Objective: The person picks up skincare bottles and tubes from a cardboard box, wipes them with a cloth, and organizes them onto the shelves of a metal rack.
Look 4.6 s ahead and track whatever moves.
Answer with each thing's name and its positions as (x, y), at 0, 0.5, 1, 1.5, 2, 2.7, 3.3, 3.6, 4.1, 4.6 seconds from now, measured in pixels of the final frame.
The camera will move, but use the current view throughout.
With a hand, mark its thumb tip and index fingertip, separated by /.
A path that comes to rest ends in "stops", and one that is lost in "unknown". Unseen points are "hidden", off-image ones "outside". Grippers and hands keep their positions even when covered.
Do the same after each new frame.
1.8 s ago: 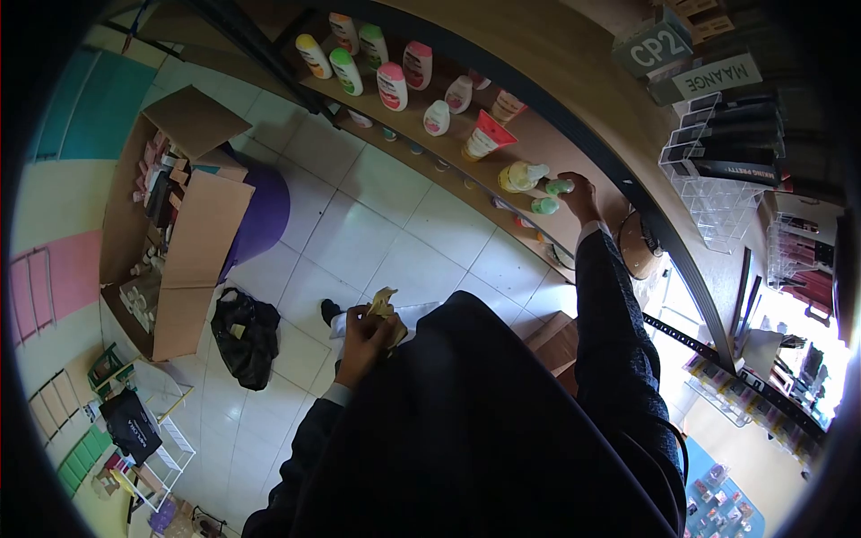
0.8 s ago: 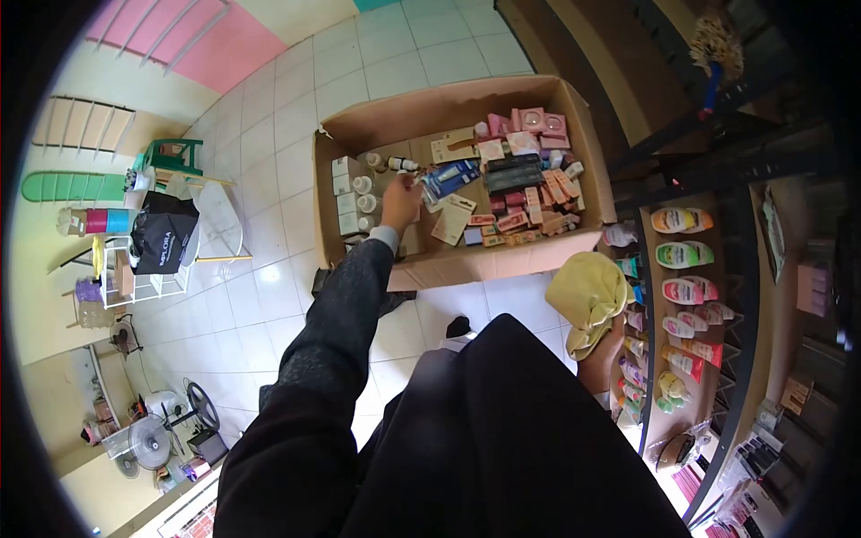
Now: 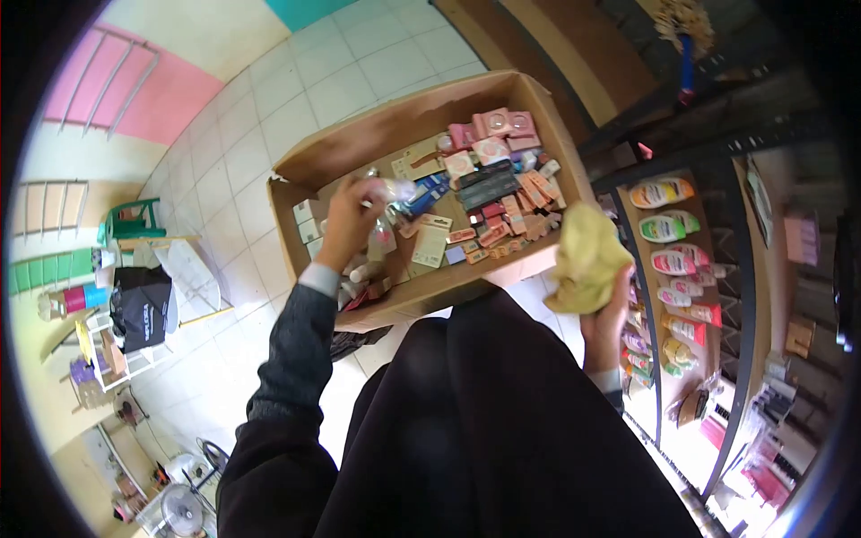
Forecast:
yellow cloth: (587, 258) (585, 349) (638, 393) (667, 426) (662, 406) (606, 414) (620, 412) (670, 410) (599, 379) (523, 263)
small pale bottle with white cap: (390, 190) (570, 328) (619, 397) (652, 428) (651, 425) (669, 380) (676, 388) stops
left hand: (380, 201)/(379, 186) (584, 334)/(582, 318) (636, 368)/(639, 361) (662, 409)/(668, 413) (663, 409)/(659, 416) (606, 399)/(604, 408) (627, 414)/(623, 409) (662, 429)/(670, 420) (605, 377)/(593, 343) (453, 273)/(443, 251)
right hand: (630, 266)/(604, 244) (583, 339)/(589, 313) (666, 392)/(647, 368) (676, 430)/(686, 413) (656, 444)/(655, 427) (667, 383)/(677, 382) (672, 396)/(684, 392) (652, 430)/(680, 401) (610, 374)/(608, 355) (555, 243)/(547, 229)

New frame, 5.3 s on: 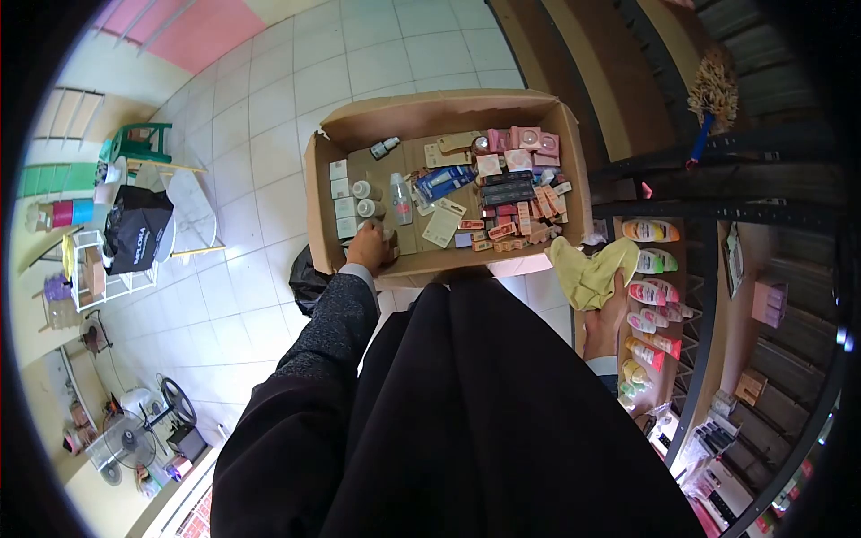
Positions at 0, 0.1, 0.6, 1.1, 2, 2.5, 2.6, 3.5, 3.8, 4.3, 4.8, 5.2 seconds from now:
yellow cloth: (592, 272) (595, 275) (615, 290) (701, 400) (673, 503) (685, 494) (686, 501) (674, 464) (673, 482) stops
white rose water bottle: (383, 234) (385, 232) (583, 285) (672, 464) (655, 527) (663, 510) (661, 518) hidden outside (742, 534) hidden hidden
left hand: (389, 244)/(380, 232) (392, 241)/(384, 228) (581, 259)/(594, 226) (709, 450)/(716, 438) (670, 530)/(679, 512) (673, 504)/(679, 486) (674, 515)/(686, 486) (682, 470)/(677, 453) (680, 490)/(675, 473) (679, 484)/(673, 468) (669, 482)/(664, 469) (670, 487)/(664, 474)
right hand: (620, 270)/(617, 260) (626, 274)/(621, 263) (596, 319)/(638, 287) (692, 428)/(688, 388) (669, 514)/(681, 494) (652, 529)/(668, 520) outside/(665, 529) unknown

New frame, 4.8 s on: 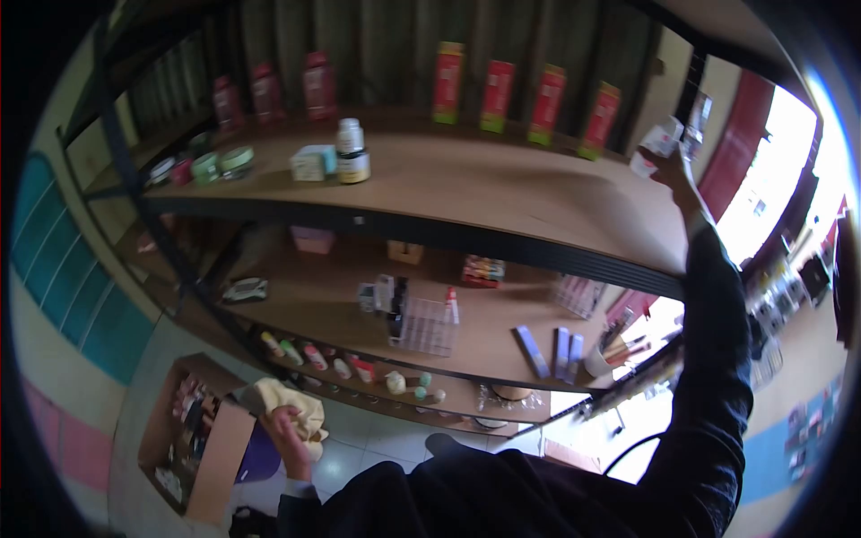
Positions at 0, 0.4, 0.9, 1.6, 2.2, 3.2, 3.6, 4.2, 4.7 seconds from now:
yellow cloth: (292, 412) (278, 414) (279, 408) (234, 392) (279, 385) (323, 404) (317, 415) (303, 421) (251, 400)
white rose water bottle: (657, 147) (620, 115) (580, 97) (723, 233) (725, 231) (636, 188) stops
left hand: (282, 417)/(294, 416) (267, 419)/(282, 420) (281, 411)/(282, 415) (232, 388)/(236, 384) (283, 386)/(279, 381) (321, 405)/(321, 408) (318, 418)/(317, 420) (305, 426)/(304, 427) (258, 415)/(243, 398)
right hand: (637, 146)/(654, 138) (610, 112)/(617, 110) (574, 91)/(583, 88) (709, 235)/(737, 211) (699, 251)/(739, 239) (601, 230)/(644, 199) (610, 230)/(652, 202) (633, 227)/(681, 200) (270, 441)/(261, 390)

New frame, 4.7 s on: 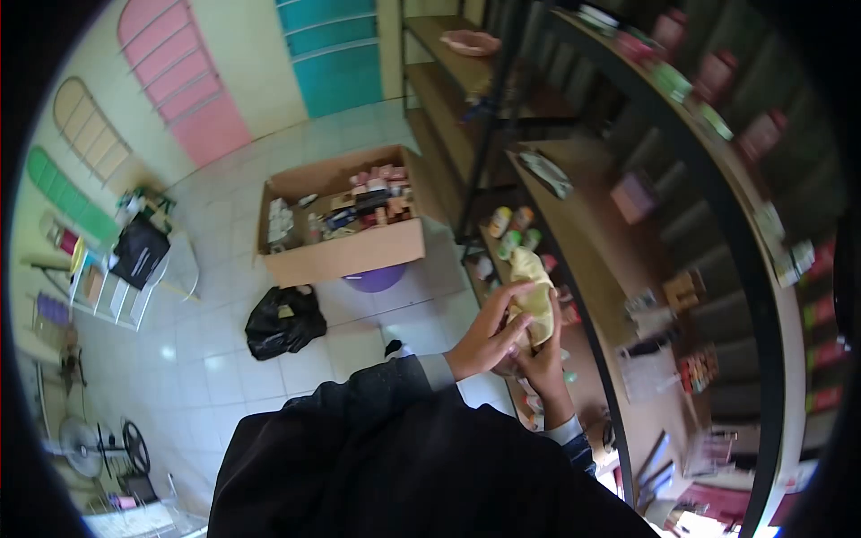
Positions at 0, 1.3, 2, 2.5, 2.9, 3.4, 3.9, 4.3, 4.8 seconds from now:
yellow cloth: (533, 296) (410, 196) (450, 129) (597, 297) (612, 474) (639, 424) (599, 376) (603, 379) (590, 371)
white rose water bottle: (312, 229) (315, 204) (412, 100) (644, 260) (726, 520) hidden hidden hidden hidden
left hand: (527, 317)/(529, 286) (326, 227)/(316, 227) (433, 169)/(431, 147) (579, 317)/(595, 285) (634, 471)/(666, 434) (620, 462)/(641, 422) (593, 405)/(599, 372) (598, 408)/(603, 377) (585, 400)/(587, 371)
right hand: (506, 345)/(543, 294) (424, 182)/(415, 191) (454, 121)/(455, 122) (606, 308)/(610, 294) (655, 473)/(691, 465) unknown

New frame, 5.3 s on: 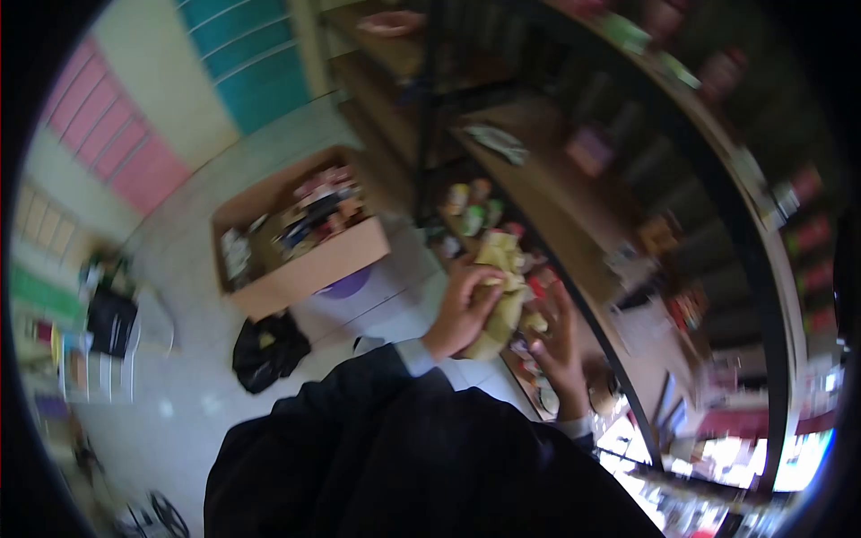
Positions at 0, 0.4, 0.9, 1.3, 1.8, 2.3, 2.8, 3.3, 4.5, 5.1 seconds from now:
yellow cloth: (498, 289) (365, 233) (319, 205) (336, 195) (334, 183) (296, 196) (287, 202) (313, 196) (371, 186) (454, 214)
white tube with black cap: hidden hidden hidden (250, 286) (259, 225) (274, 198) (279, 202) (284, 205) (348, 203) (806, 276)
left hand: (498, 291)/(500, 277) (306, 228)/(309, 223) (233, 282)/(233, 284) (246, 282)/(244, 286) (242, 224)/(243, 224) (287, 203)/(295, 203) (279, 200)/(301, 193) (290, 192)/(314, 184) (342, 169)/(376, 168) (391, 176)/(455, 192)
right hand: (528, 346)/(556, 290) (369, 228)/(377, 216) (321, 196)/(329, 193) (341, 180)/(349, 180) (339, 172)/(347, 170) (291, 197)/(305, 191) (285, 201)/(295, 198) (317, 183)/(323, 188) (360, 169)/(397, 150) (735, 279)/(757, 266)

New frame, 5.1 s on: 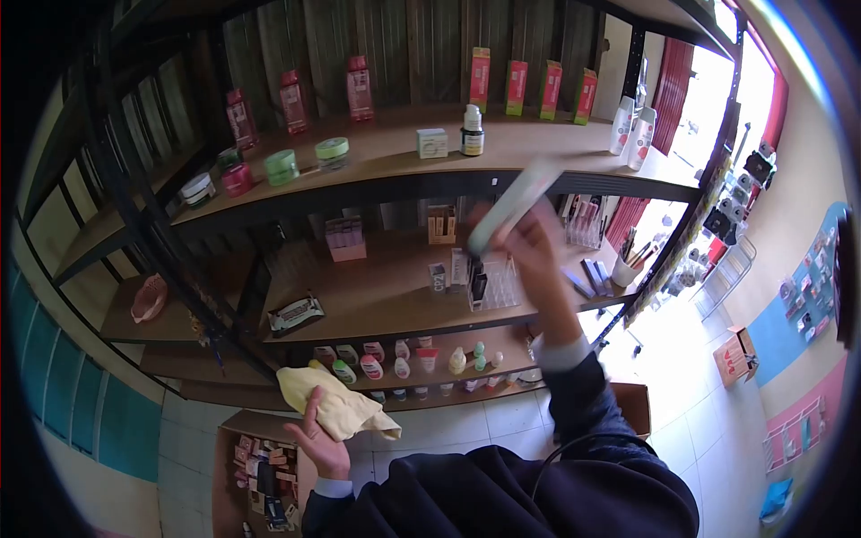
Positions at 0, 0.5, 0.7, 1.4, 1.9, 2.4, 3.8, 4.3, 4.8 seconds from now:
yellow cloth: (334, 402) (362, 416) (355, 417) (310, 436) (273, 471) (261, 475) (288, 422) (347, 394) (363, 389)
white tube with black cap: (513, 206) (515, 116) (515, 116) hidden hidden hidden (509, 117) stops
translucent bottle with white cap and green label: hidden hidden hidden hidden hidden outside (265, 419) (330, 417) (339, 403)
left hand: (281, 427)/(318, 390) (313, 442)/(339, 406) (317, 440)/(340, 404) (333, 449)/(302, 440) outside outside (287, 414)/(273, 410) (359, 422)/(342, 404) (347, 411)/(336, 386)
right hand: (492, 233)/(496, 202) (505, 137)/(522, 123) (507, 150)/(522, 122) (358, 468)/(316, 438) (261, 457)/(264, 454) (250, 460)/(254, 460) (314, 445)/(281, 430) (356, 411)/(333, 398) (369, 398)/(348, 382)

